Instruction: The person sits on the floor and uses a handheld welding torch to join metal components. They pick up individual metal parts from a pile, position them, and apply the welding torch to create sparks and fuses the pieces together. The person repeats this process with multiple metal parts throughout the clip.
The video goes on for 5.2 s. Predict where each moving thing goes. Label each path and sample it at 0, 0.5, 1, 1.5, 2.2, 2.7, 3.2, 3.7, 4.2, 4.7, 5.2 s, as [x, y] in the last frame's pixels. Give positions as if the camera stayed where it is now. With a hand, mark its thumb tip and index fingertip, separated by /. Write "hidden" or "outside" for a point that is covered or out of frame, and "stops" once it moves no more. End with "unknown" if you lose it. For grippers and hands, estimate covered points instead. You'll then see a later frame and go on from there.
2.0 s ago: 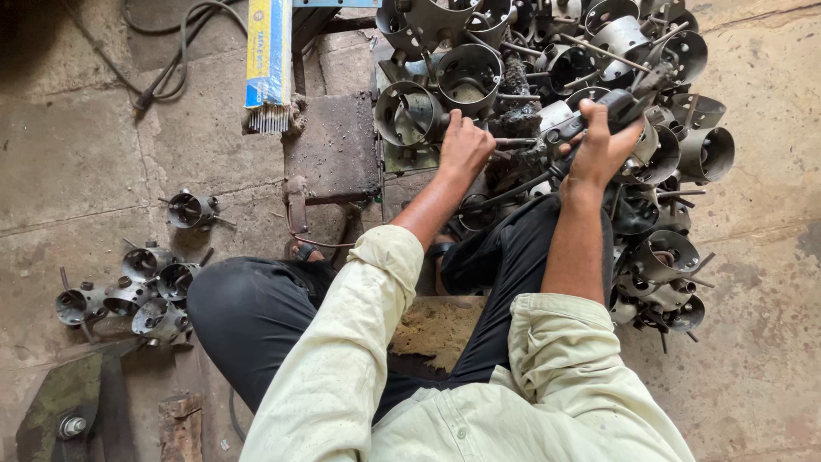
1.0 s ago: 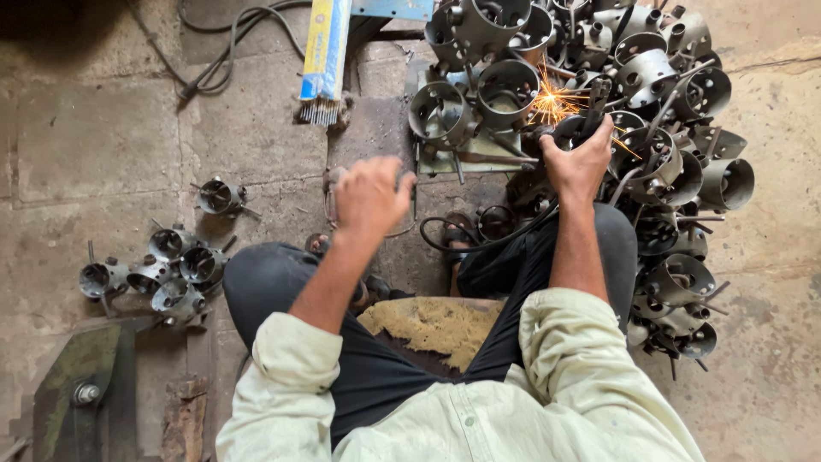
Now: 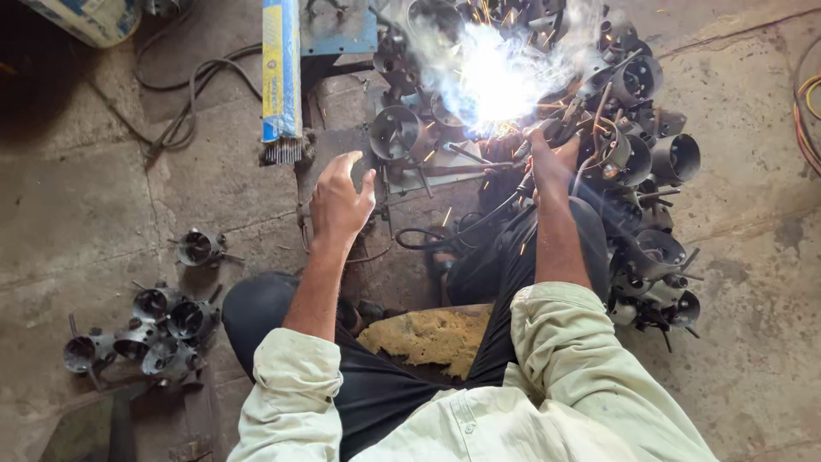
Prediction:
welding electrode holder with rod: [554, 135] [563, 157] [562, 159] [598, 138] [573, 149] [577, 137] [508, 165] [475, 193] [462, 193] [437, 208] [421, 219]
perforated metal cylinder with rods: [396, 132] [408, 132] [409, 134] [310, 182] [300, 181] [303, 153] [303, 143] [299, 163] [291, 179] [281, 180] [286, 186]
left hand: [371, 172]/[356, 153] [427, 174]/[414, 139] [413, 144]/[412, 137] [324, 173]/[321, 167] [337, 178]/[325, 176] [347, 186]/[328, 182] [358, 186]/[339, 181] [344, 214]/[315, 151] [317, 227]/[282, 164] [319, 229]/[276, 167] [320, 229]/[270, 178]
right hand: [535, 130]/[555, 127] [578, 130]/[567, 140] [579, 140]/[573, 129] [563, 135]/[616, 125] [549, 138]/[589, 125] [551, 141]/[606, 116] [475, 192]/[509, 146] [438, 221]/[474, 172] [429, 218]/[460, 175] [417, 240]/[435, 178] [413, 248]/[422, 188]

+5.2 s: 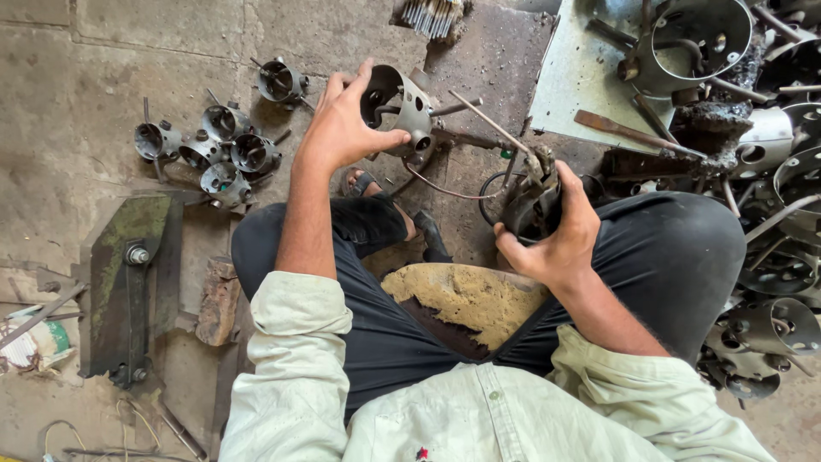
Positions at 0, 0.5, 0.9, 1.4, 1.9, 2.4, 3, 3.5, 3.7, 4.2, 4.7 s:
welding electrode holder with rod: [534, 195] [524, 199] [585, 171] [632, 156] [638, 157] [633, 158] [626, 155] [596, 161] [551, 178] [517, 188] [509, 189]
perforated metal cylinder with rods: [396, 109] [398, 106] [406, 112] [426, 121] [405, 101] [407, 94] [377, 72] [380, 78] [378, 82] [392, 77] [393, 75]
left hand: [403, 145]/[365, 58] [397, 157]/[369, 55] [435, 121]/[359, 87] [397, 89]/[396, 87] [369, 110]/[357, 79] [416, 102]/[378, 39] [385, 112]/[364, 14] [383, 121]/[380, 27] [387, 117]/[378, 29] [401, 117]/[388, 29] [396, 119]/[389, 32]
right hand: [506, 222]/[554, 159] [499, 228]/[542, 164] [542, 196]/[598, 142] [574, 179]/[642, 132] [575, 179]/[643, 132] [571, 180]/[639, 130] [567, 182]/[634, 132] [547, 186]/[610, 127] [517, 204]/[568, 140] [496, 214]/[531, 147] [488, 216]/[516, 148]

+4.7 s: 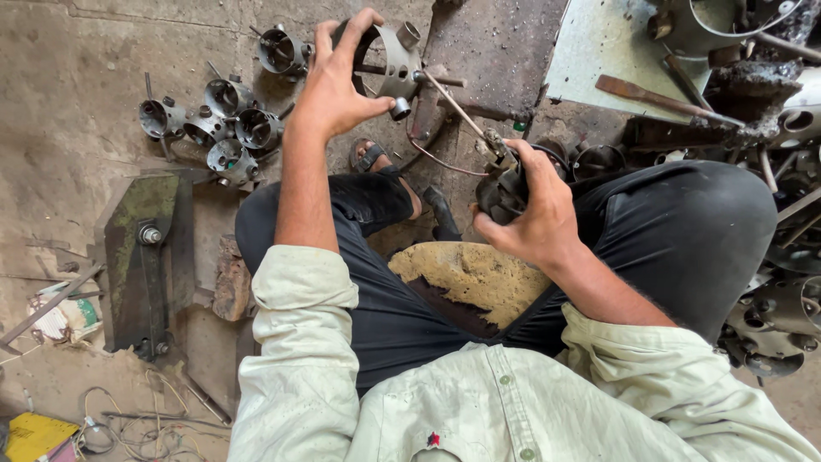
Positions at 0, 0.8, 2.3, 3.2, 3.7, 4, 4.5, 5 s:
welding electrode holder with rod: [504, 182] [492, 181] [485, 174] [496, 166] [490, 173] [490, 173] [491, 171] [494, 167]
perforated metal cylinder with rods: [382, 62] [378, 74] [369, 72] stops
left hand: [388, 109]/[376, 16] [391, 120]/[342, 15] [391, 120]/[334, 18] [390, 118]/[343, 19] stops
right hand: [484, 210]/[511, 139] [476, 212]/[503, 137] [470, 203]/[495, 131] [471, 193]/[507, 128] [471, 200]/[502, 132] [470, 202]/[499, 133] [467, 199]/[496, 132] [470, 196]/[503, 128]

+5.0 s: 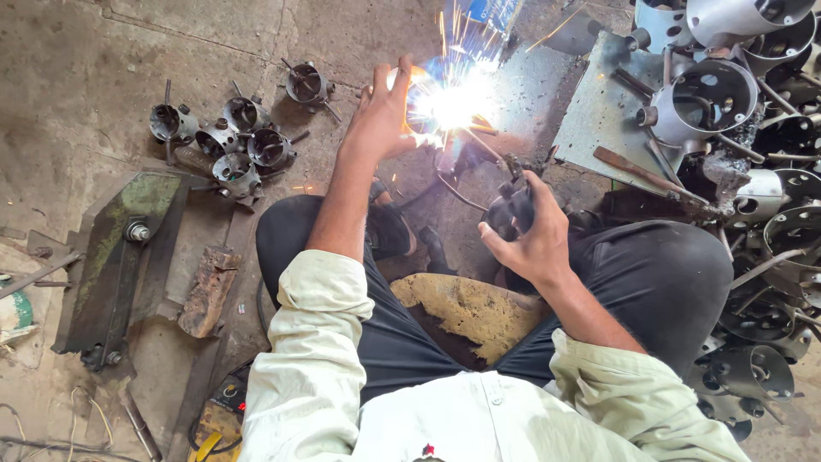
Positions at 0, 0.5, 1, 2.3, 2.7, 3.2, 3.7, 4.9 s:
welding electrode holder with rod: [512, 204] [510, 206] [510, 204] [569, 182] [581, 189] [603, 194] [605, 195] hidden
perforated metal cylinder with rods: [416, 100] [419, 101] [420, 102] [412, 101] [422, 108] [383, 100] [202, 159] [271, 166]
left hand: [427, 145]/[404, 53] [427, 144]/[405, 53] [428, 145]/[407, 52] [421, 144]/[398, 52] [435, 146]/[404, 57] [396, 148]/[368, 58] [194, 170]/[180, 176] [257, 164]/[268, 172]
right hand: [486, 225]/[526, 173] [486, 229]/[526, 173] [484, 225]/[523, 172] [519, 204]/[573, 157] [534, 204]/[594, 162] [556, 208]/[613, 170] [570, 196]/[625, 154] [614, 120]/[607, 124]

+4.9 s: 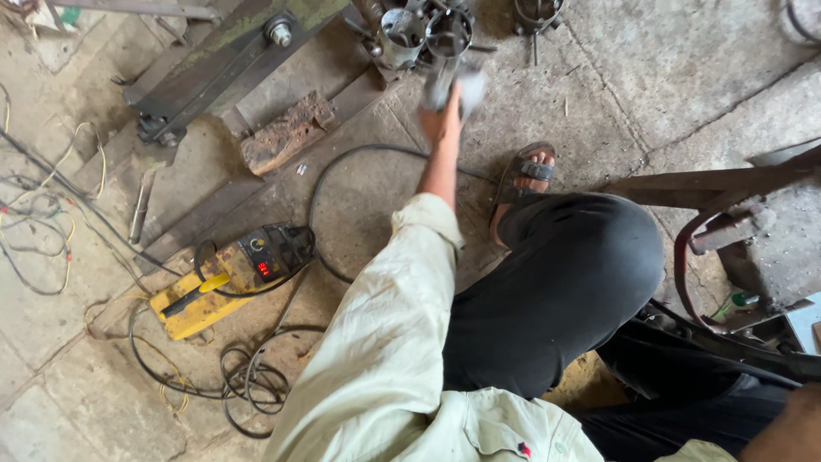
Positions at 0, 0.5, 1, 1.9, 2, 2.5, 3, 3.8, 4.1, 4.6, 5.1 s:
perforated metal cylinder with rods: [454, 90] hidden hidden [721, 117] stops
perforated metal cylinder with rods: outside outside outside outside outside outside [739, 168] [683, 178] stops
left hand: [456, 84]/[441, 90] [465, 249]/[447, 228] [421, 284]/[415, 270] outside outside outside outside [763, 243]/[787, 239] [767, 246]/[789, 240] stops

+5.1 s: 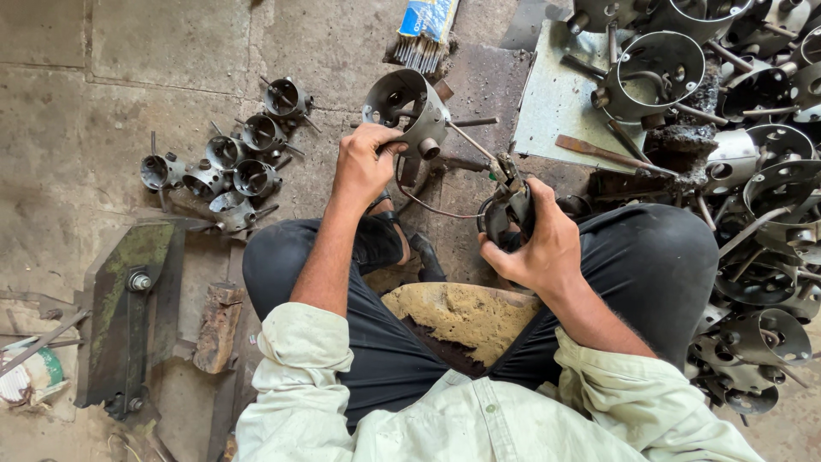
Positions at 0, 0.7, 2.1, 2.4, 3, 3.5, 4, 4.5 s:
welding electrode holder with rod: [509, 208] [512, 206] [517, 201] [513, 201] [512, 200] [523, 195] [510, 203] [509, 204]

